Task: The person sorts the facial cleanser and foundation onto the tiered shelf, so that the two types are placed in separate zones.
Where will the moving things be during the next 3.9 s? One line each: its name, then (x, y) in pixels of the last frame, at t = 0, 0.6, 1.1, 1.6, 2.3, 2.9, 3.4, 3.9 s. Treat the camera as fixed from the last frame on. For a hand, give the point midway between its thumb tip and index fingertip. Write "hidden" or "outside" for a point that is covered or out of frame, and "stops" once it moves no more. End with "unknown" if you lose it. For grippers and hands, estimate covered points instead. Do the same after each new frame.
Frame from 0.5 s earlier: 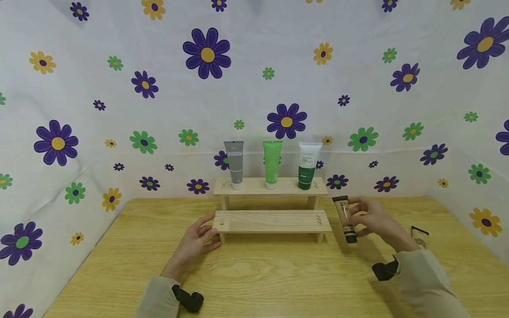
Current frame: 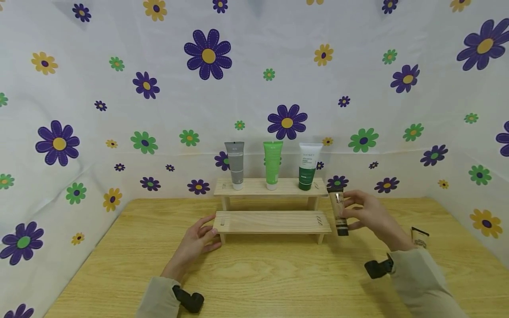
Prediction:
beige foundation tube with black cap: (339, 211) (321, 205) (300, 204) (278, 203) (260, 203) (246, 205) stops
right hand: (339, 202) (321, 197) (303, 196) (283, 197) (264, 199) (249, 201) (249, 203) (278, 202)

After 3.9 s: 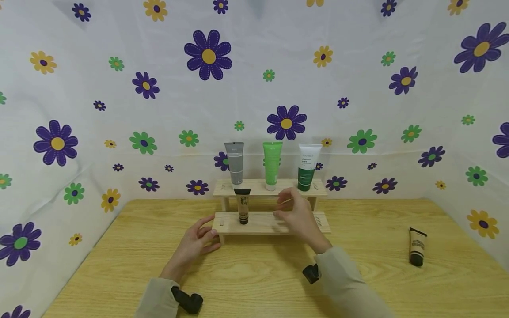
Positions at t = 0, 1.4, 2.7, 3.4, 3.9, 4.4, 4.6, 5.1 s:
beige foundation tube with black cap: (417, 246) (417, 246) (417, 246) (411, 245) (388, 231) (373, 218) (368, 216) (355, 209)
right hand: (278, 203) (373, 207) (418, 226) (409, 238) (387, 223) (372, 211) (368, 209) (355, 204)

